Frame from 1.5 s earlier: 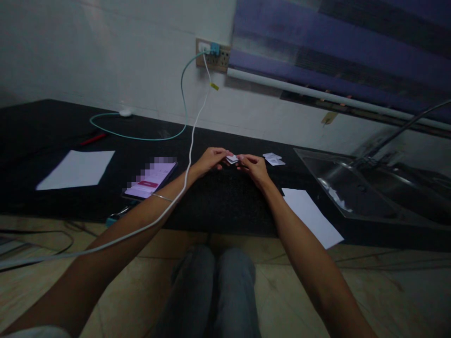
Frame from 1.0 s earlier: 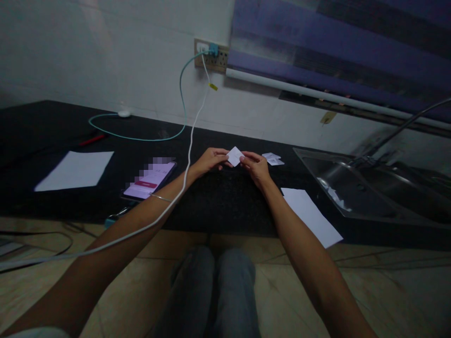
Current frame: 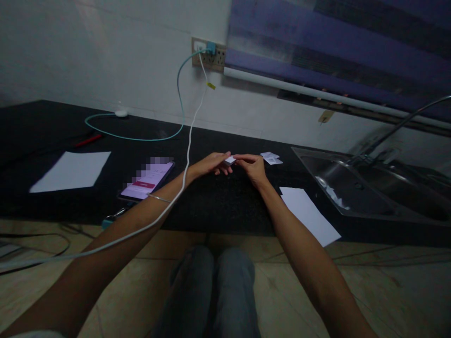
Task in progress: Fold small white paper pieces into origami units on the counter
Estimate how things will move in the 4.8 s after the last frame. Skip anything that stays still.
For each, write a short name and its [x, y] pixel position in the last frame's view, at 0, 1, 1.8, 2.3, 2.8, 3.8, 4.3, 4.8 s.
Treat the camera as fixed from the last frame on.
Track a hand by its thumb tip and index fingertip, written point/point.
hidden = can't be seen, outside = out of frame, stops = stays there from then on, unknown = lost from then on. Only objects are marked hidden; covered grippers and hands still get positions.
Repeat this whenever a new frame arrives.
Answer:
left hand: [232, 152]/[233, 164] [234, 158]/[229, 168] [237, 166]/[233, 171] [235, 159]/[224, 172] [233, 156]/[227, 172] [234, 158]/[233, 164] [233, 150]/[232, 172] [237, 150]/[240, 167]
right hand: [236, 160]/[234, 157] [236, 157]/[236, 164] [232, 161]/[233, 167] [236, 155]/[232, 166] [230, 163]/[229, 165] [233, 161]/[232, 161] [230, 161]/[229, 161] [234, 157]/[231, 157]

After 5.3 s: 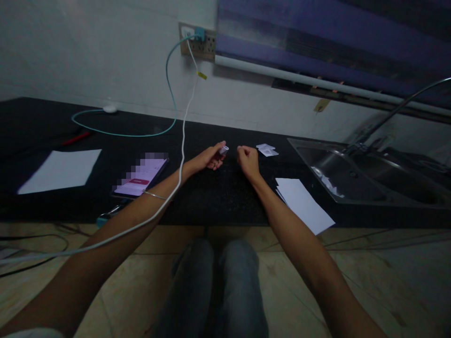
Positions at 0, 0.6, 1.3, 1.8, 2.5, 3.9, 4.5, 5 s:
small folded white origami piece: [224, 149] [224, 155] [225, 151] [224, 154] [223, 160] [227, 148] [228, 142] [224, 143]
left hand: [225, 141]/[223, 159] [232, 150]/[221, 167] [230, 150]/[223, 167] [229, 153]/[218, 167] [227, 150]/[226, 167] [226, 143]/[225, 149] [221, 135]/[220, 138] [229, 141]/[229, 151]
right hand: [236, 144]/[240, 158] [233, 142]/[237, 153] [228, 149]/[228, 152] [224, 158]/[227, 160] [224, 156]/[225, 164] [231, 146]/[231, 148] [235, 142]/[238, 143] [232, 145]/[236, 143]

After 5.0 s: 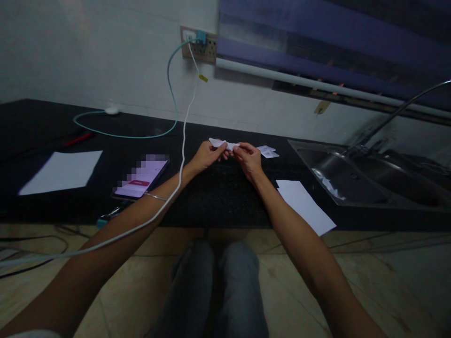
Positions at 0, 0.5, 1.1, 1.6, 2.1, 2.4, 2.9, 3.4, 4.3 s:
small folded white origami piece: [224, 145] [228, 143] [224, 148] [223, 152] [229, 157] [235, 158] [266, 160] [269, 160] [271, 162]
left hand: [230, 143]/[229, 153] [225, 138]/[229, 155] [226, 143]/[223, 160] [227, 152]/[227, 158] [230, 156]/[230, 163] [222, 143]/[228, 157] [226, 152]/[227, 163] [226, 153]/[227, 164] [225, 159]/[227, 164]
right hand: [233, 147]/[236, 145] [236, 145]/[240, 145] [227, 155]/[230, 154] [226, 155]/[226, 152] [229, 158]/[228, 159] [238, 158]/[234, 158] [273, 162]/[271, 164] [277, 164]/[279, 160] [284, 199]/[295, 203]

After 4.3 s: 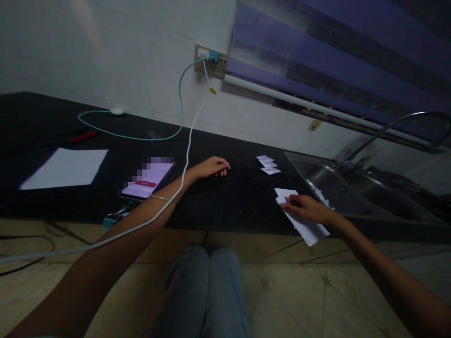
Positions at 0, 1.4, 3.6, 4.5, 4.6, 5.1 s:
white paper sheet: [302, 216] [303, 216] [230, 165] [229, 177] [230, 178] [228, 161]
left hand: [228, 165]/[229, 170] [228, 166]/[229, 171] [229, 149]/[234, 166] [233, 168]/[231, 177] [233, 173]/[229, 177] [232, 163]/[232, 157]
right hand: [282, 206]/[292, 210] [289, 205]/[285, 196] [238, 165]/[238, 166] [234, 169]/[237, 165] [235, 169]/[237, 164] [242, 157]/[238, 165]

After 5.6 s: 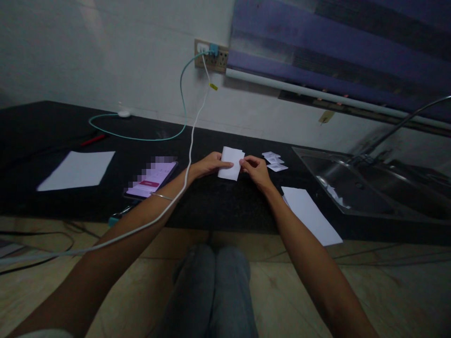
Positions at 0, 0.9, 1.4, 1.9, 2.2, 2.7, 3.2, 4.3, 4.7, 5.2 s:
white paper sheet: [231, 163] [233, 162] [233, 158] [236, 158] [237, 156] [237, 154] [234, 155] [232, 163] [231, 164] [232, 166]
left hand: [236, 167]/[235, 167] [235, 170]/[234, 170] [233, 167]/[231, 168] [232, 170]/[231, 171] [229, 169]/[226, 172] [229, 165]/[227, 169] [230, 166]/[227, 170] [233, 162]/[225, 169] [230, 155]/[228, 165] [231, 153]/[225, 170]
right hand: [240, 160]/[239, 164] [237, 162]/[240, 165] [237, 164]/[238, 166] [238, 165]/[240, 167] [239, 163]/[242, 168] [239, 163]/[241, 168] [236, 168]/[240, 172] [237, 170]/[243, 178] stops

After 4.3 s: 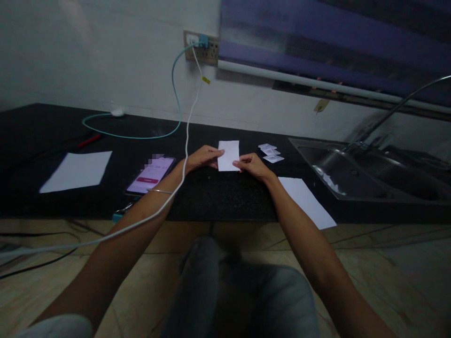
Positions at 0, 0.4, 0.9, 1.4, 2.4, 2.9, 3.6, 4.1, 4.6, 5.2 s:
white paper sheet: [228, 156] [228, 158] [229, 159] [230, 156] [229, 162] [235, 161] [233, 156] [233, 157] [235, 157] [235, 165]
left hand: [230, 155]/[222, 162] [226, 148]/[225, 158] [227, 146]/[223, 164] [229, 147]/[220, 167] [224, 157]/[228, 158] [234, 158]/[232, 165] [235, 160]/[231, 165] [235, 161]/[231, 164] [235, 166]/[226, 171] [233, 171]/[224, 175]
right hand: [234, 163]/[241, 170] [233, 165]/[240, 171] [235, 164]/[241, 172] [235, 163]/[241, 170] [237, 161]/[234, 153] [239, 155]/[236, 151] [234, 158]/[234, 157] [234, 160]/[233, 159] [235, 159]/[234, 156] [230, 159]/[229, 159]

